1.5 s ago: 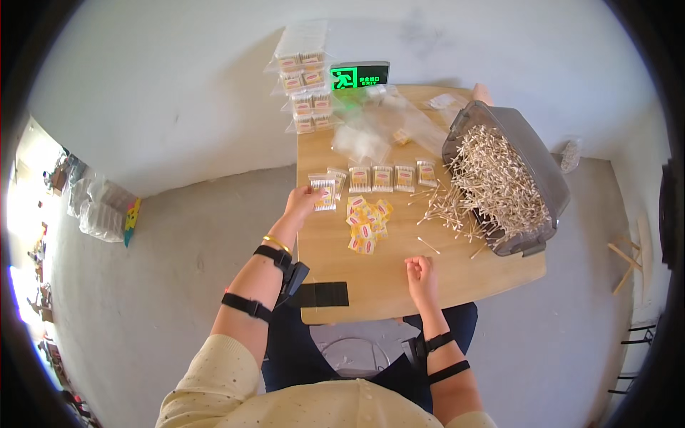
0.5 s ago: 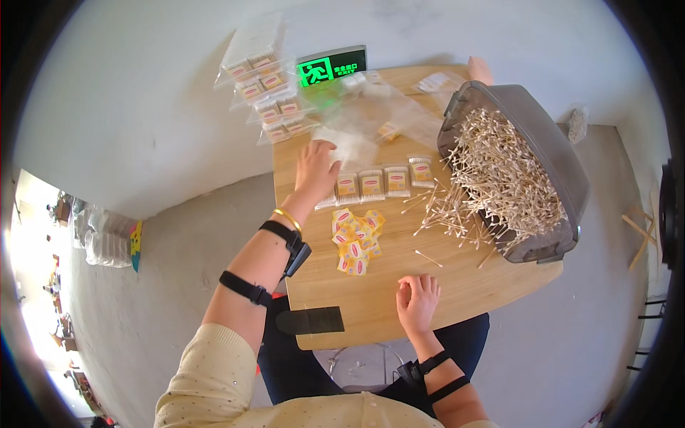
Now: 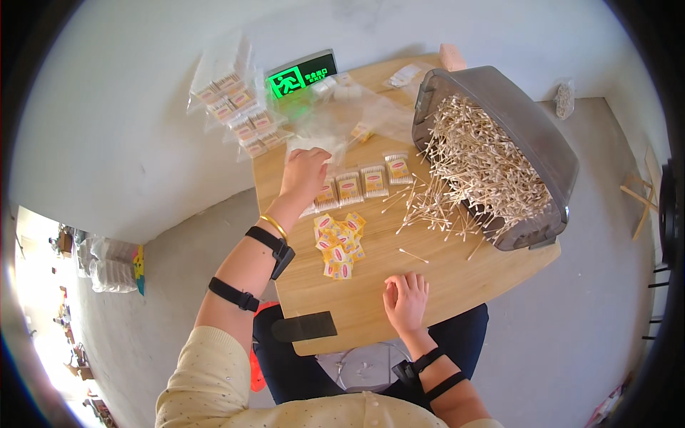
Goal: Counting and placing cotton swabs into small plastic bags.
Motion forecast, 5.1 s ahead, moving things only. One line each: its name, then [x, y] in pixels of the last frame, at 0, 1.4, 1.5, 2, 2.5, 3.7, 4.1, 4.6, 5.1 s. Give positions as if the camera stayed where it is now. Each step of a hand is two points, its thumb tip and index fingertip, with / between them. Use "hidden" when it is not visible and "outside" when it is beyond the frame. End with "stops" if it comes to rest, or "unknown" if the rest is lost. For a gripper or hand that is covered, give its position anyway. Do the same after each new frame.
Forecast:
small clear plastic bag: [327, 159] [313, 338] [316, 348] [299, 385] [290, 375] [295, 325] [283, 330] stops
single cotton swab: [413, 256] [413, 256] [413, 256] [413, 256] [413, 256] [413, 256] [413, 256] [405, 267] [394, 301]
left hand: [323, 168]/[328, 160] [317, 348]/[315, 344] [316, 351]/[315, 348] [330, 379]/[302, 346] [315, 380]/[294, 358] [305, 331]/[299, 305] [347, 331]/[332, 301] [402, 304]/[397, 269] [399, 307]/[394, 274]
right hand: [391, 286]/[391, 283] [318, 347]/[330, 343] [318, 353]/[332, 350] [316, 370]/[328, 368] [312, 357]/[319, 354] [348, 342]/[350, 342] [412, 275]/[414, 270] [408, 257]/[407, 250] [419, 222]/[419, 218]

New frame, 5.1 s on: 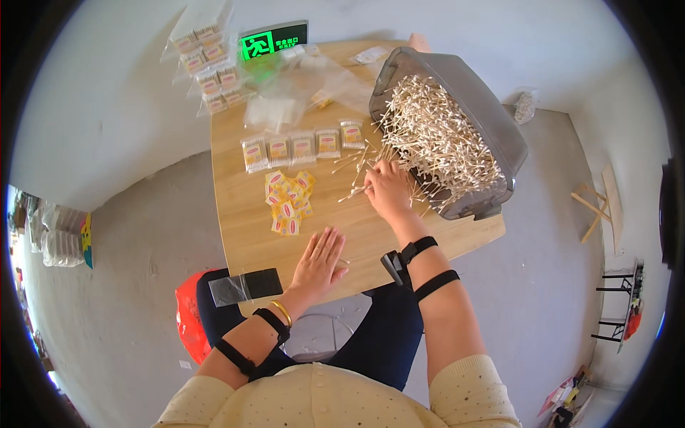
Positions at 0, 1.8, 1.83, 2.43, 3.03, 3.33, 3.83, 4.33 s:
small bunch of cotton swabs: [372, 182] [352, 236] [351, 237] [346, 234] [343, 248] stops
left hand: [345, 270]/[341, 236] [339, 253]/[343, 235] [339, 254]/[343, 235] [329, 252]/[329, 249] [336, 269]/[336, 237] [335, 269]/[340, 241] [339, 267]/[338, 232] [341, 266]/[337, 232]
right hand: [369, 189]/[369, 184] [355, 250]/[364, 234] [356, 249]/[364, 233] [368, 241]/[370, 236] [403, 251]/[404, 242] [360, 236]/[361, 230] [349, 230]/[352, 225] [349, 228]/[350, 226]

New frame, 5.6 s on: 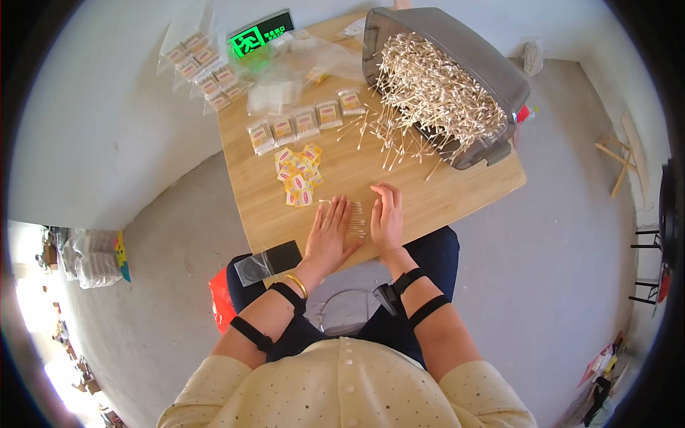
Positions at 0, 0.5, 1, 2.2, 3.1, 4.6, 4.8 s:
right hand: [380, 202]/[376, 186] [378, 202]/[375, 186] [377, 201]/[374, 187] [376, 201]/[374, 188] [353, 235]/[363, 199] [354, 237]/[370, 199] [352, 236]/[369, 197]

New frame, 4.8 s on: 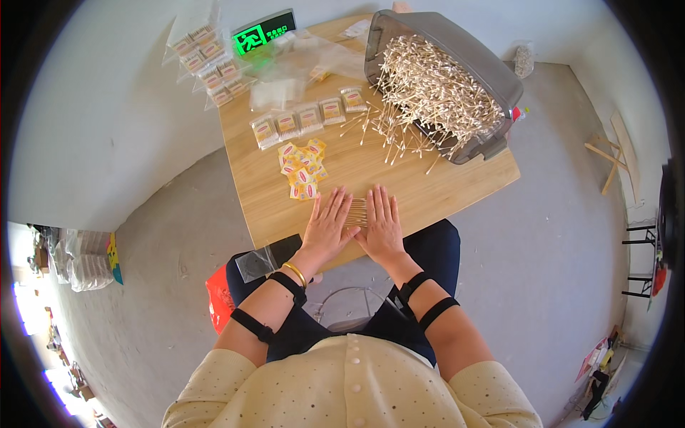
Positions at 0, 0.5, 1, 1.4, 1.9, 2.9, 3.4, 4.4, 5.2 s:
small bunch of cotton swabs: [358, 213] [348, 211] [349, 212] [349, 209] [348, 209] [346, 207] [344, 208] [346, 218] [346, 218]
single cotton swab: hidden hidden hidden hidden hidden hidden [344, 223] [221, 293] hidden

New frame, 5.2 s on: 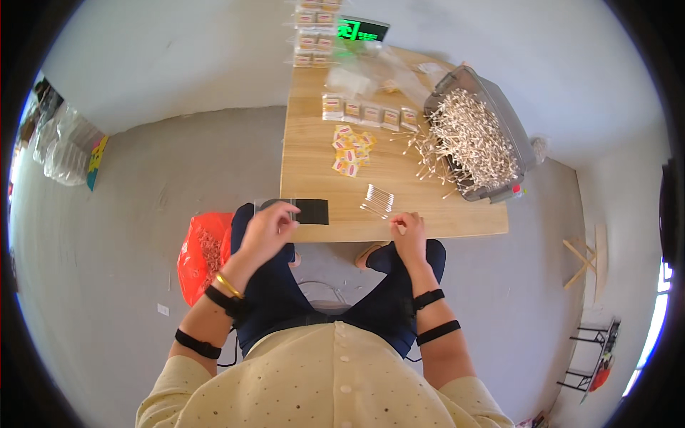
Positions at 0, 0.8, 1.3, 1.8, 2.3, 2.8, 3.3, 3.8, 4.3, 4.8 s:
single cotton swab: hidden hidden hidden hidden hidden hidden [387, 174] [371, 195] hidden hidden
left hand: [294, 225]/[294, 213] [344, 237]/[332, 225] [344, 237]/[332, 225] [344, 237]/[332, 225] [344, 236]/[333, 225] [343, 237]/[332, 224] [344, 237]/[334, 223] [345, 236]/[334, 225] [363, 217]/[351, 182] [371, 222]/[359, 186]
right hand: [393, 225]/[394, 221] [377, 215]/[376, 206] [378, 211]/[377, 202] [379, 209]/[377, 199] [382, 203]/[379, 193] [397, 169]/[401, 156] [386, 195]/[391, 182] [385, 197]/[379, 190] [369, 226]/[392, 198] [363, 222]/[381, 195]

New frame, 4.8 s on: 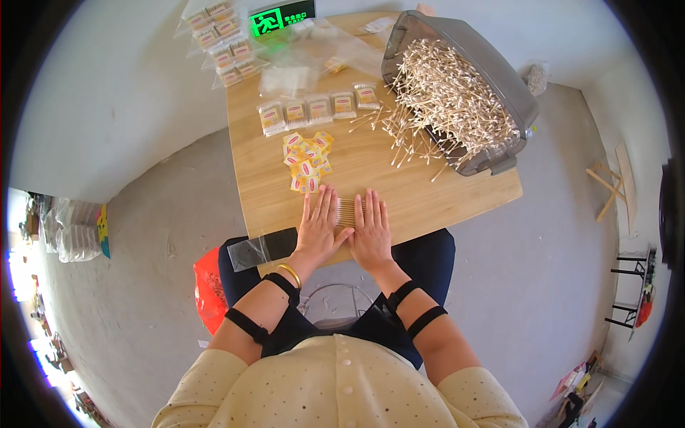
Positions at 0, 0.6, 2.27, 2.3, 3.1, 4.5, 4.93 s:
small bunch of cotton swabs: [347, 212] [346, 211] [311, 221] [310, 222] [287, 234] [275, 241] [278, 238]
left hand: [354, 230]/[333, 193] [338, 219]/[316, 186] [302, 211]/[293, 205] [302, 211]/[292, 205] [271, 242]/[265, 243] [266, 245]/[245, 236] [274, 254]/[265, 254]
right hand: [348, 230]/[360, 196] [341, 225]/[356, 194] [307, 235]/[312, 203] [307, 236]/[311, 203] [288, 250]/[286, 219] [273, 259]/[272, 225] [277, 258]/[273, 227]

